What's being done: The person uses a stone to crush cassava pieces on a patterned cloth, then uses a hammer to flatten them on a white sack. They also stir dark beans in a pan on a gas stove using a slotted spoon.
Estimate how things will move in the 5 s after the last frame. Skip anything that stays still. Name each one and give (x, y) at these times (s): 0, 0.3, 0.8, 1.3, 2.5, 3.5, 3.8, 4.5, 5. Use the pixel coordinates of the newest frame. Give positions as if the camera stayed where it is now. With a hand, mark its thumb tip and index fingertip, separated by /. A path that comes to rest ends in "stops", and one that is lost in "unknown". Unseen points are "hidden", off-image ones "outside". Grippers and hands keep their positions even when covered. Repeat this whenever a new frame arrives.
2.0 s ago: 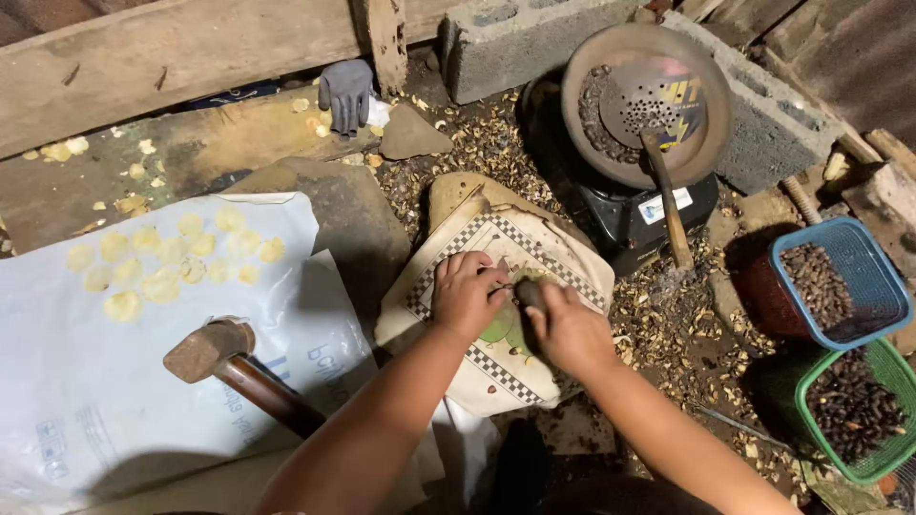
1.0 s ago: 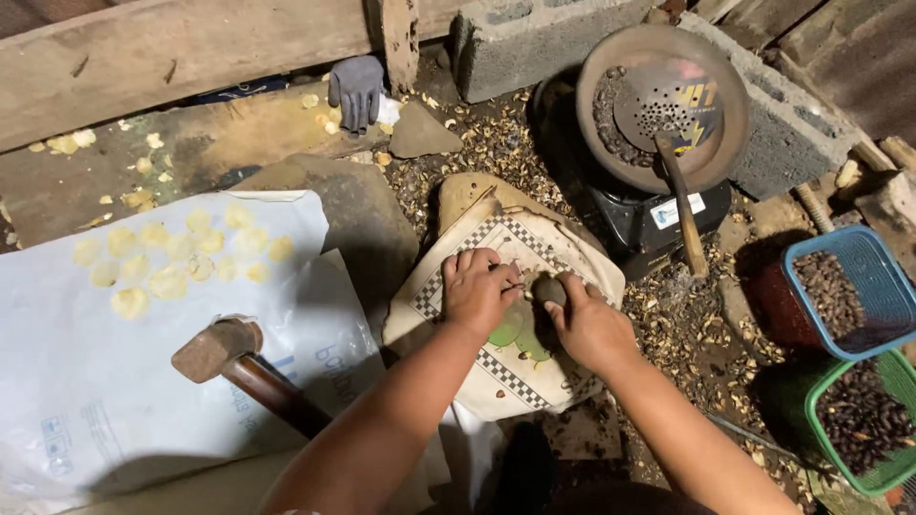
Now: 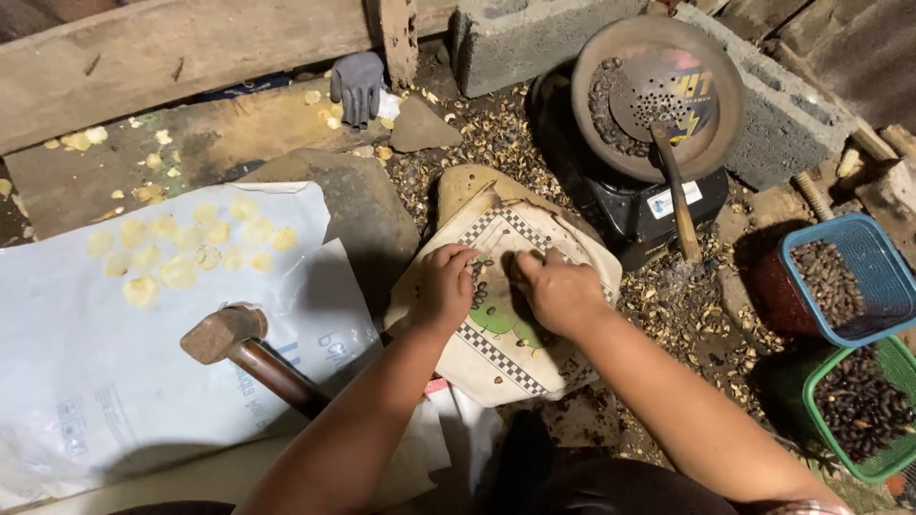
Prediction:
round dark stone: (524, 269) (537, 267) (527, 246) (524, 248) (527, 248) (569, 291) (529, 287) (536, 287) (572, 281)
left hand: (466, 269)/(474, 251) (482, 264)/(475, 248) (492, 263)/(489, 252) (479, 261)/(479, 258) (498, 277)/(498, 273) (509, 284)/(537, 249) (484, 311)/(495, 280) (500, 369)/(514, 356) (503, 364)/(523, 348)
right hand: (529, 289)/(529, 268) (538, 282)/(549, 252) (529, 263)/(541, 230) (523, 259)/(537, 234) (526, 261)/(540, 237) (566, 304)/(586, 276) (532, 307)/(541, 272) (534, 308)/(554, 275) (581, 318)/(586, 265)

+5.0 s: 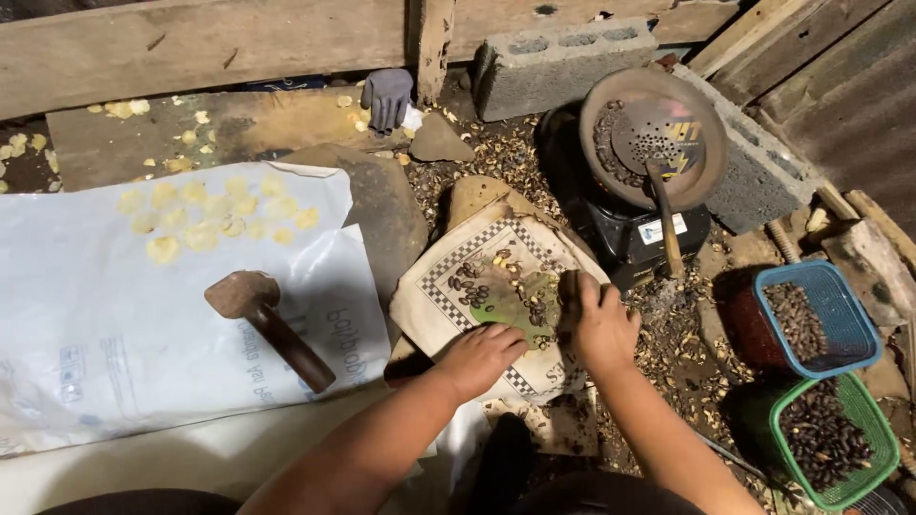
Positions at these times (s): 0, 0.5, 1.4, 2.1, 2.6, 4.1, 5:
heavy hammer with brown handle: (265, 319) (265, 319) (265, 319) (265, 319) (265, 319) (265, 319) (252, 303)
handful of pale yellow kernels: (504, 260) (504, 260) (504, 260) (496, 263) (492, 265) (479, 293) hidden
left hand: (503, 359)/(523, 345) (513, 340)/(507, 338) (485, 301)/(507, 311) (495, 268)/(499, 271) (494, 263)/(498, 259) (461, 271)/(486, 267) (216, 262)/(212, 252)
right hand: (578, 322)/(587, 273) (538, 301)/(544, 295) (531, 305)/(535, 289) (534, 280)/(533, 275) (527, 291)/(528, 288) (503, 281)/(506, 269) (254, 319)/(282, 307)

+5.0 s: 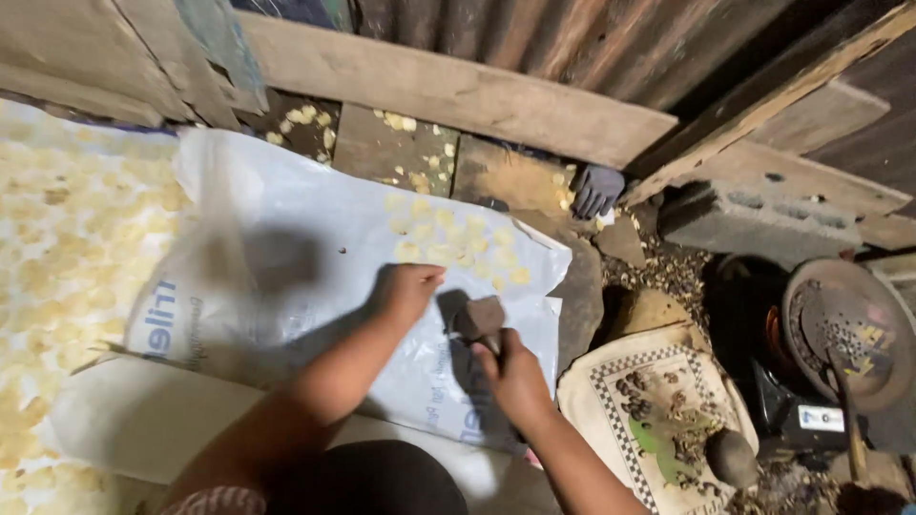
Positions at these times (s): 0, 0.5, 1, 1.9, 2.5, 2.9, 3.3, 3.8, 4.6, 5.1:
heavy hammer with brown handle: (490, 339) (568, 298) (522, 291) (505, 275) (476, 272) (460, 292) (466, 282) (462, 263) (444, 268) (419, 277)
left hand: (442, 278)/(442, 268) (470, 285)/(467, 277) (430, 280)/(429, 272) (424, 293)/(426, 281) (429, 290)/(426, 283) (412, 284)/(409, 276) (393, 296)/(403, 282) (409, 284)/(413, 246) (398, 282)/(389, 253) (384, 303)/(375, 279)
right hand: (476, 349)/(493, 347) (557, 309)/(547, 314) (504, 302)/(529, 295) (492, 280)/(517, 272) (477, 280)/(497, 279) (455, 304)/(478, 303) (461, 286)/(486, 272) (458, 276)/(459, 272) (444, 279)/(465, 274) (423, 281)/(447, 277)

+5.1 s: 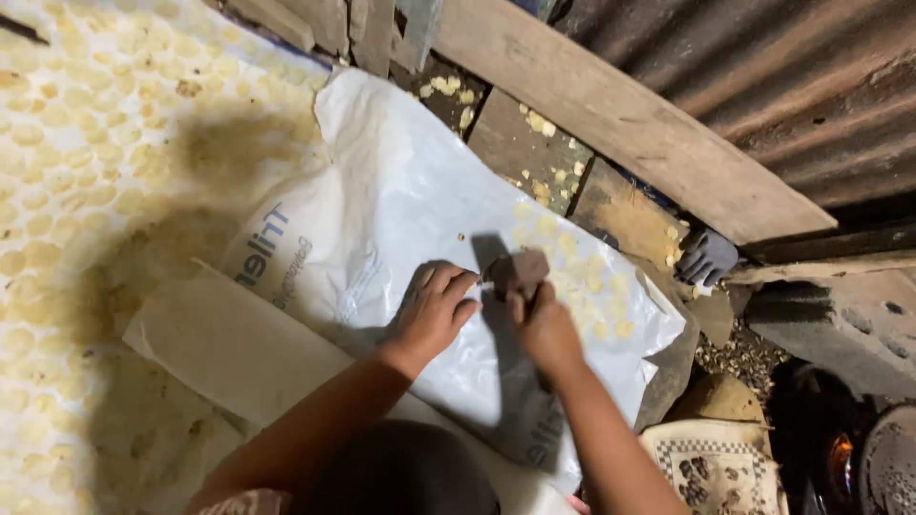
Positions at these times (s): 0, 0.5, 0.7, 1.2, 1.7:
heavy hammer with brown handle: (522, 290) (519, 262) (521, 293) (554, 247) (523, 259)
left hand: (476, 305)/(475, 278) (470, 312)/(466, 302) (461, 290)/(463, 279) (472, 255)/(474, 239) (449, 260)/(454, 245)
right hand: (517, 293)/(540, 294) (510, 271)/(536, 274) (511, 300)/(535, 293) (536, 255)/(544, 258) (513, 261)/(539, 253)

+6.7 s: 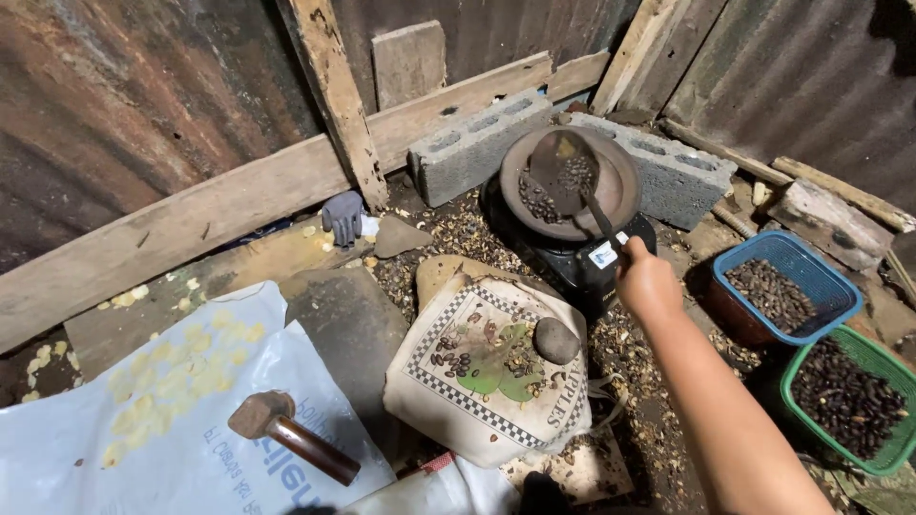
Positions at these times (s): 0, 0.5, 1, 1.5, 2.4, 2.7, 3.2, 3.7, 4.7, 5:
round dark stone: (555, 340) (555, 340) (555, 340) (564, 348) (512, 370) (512, 377) (497, 353) (497, 355) (489, 357) (475, 360)
slotted metal spoon with wooden handle: (591, 205) (573, 218) (530, 223) stops
right hand: (622, 259)/(628, 249) (605, 262)/(616, 257) (485, 372)/(471, 351) (528, 340)/(534, 327) (479, 372)/(490, 354) (478, 384)/(485, 356) (468, 357)/(479, 332) (465, 367)/(468, 336) (458, 370)/(463, 343) (451, 371)/(445, 342)

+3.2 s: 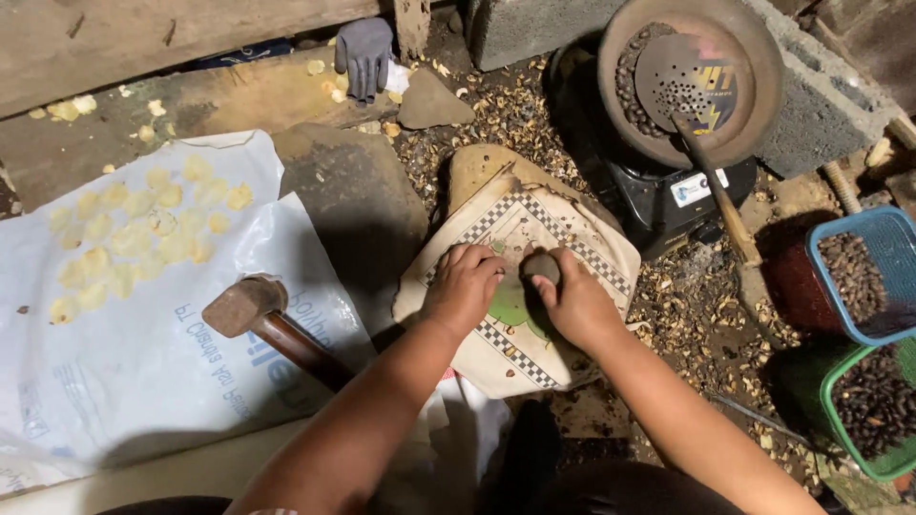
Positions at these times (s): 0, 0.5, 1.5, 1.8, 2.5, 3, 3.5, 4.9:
round dark stone: (540, 270) (540, 272) (531, 273) (517, 273) (522, 261) stops
right hand: (537, 280)/(554, 254) (532, 290)/(542, 256) (524, 293)/(533, 262) (517, 293)/(516, 258) (511, 276)/(521, 245) (523, 267)/(537, 241) (526, 288)/(537, 257) (522, 279)/(532, 249)

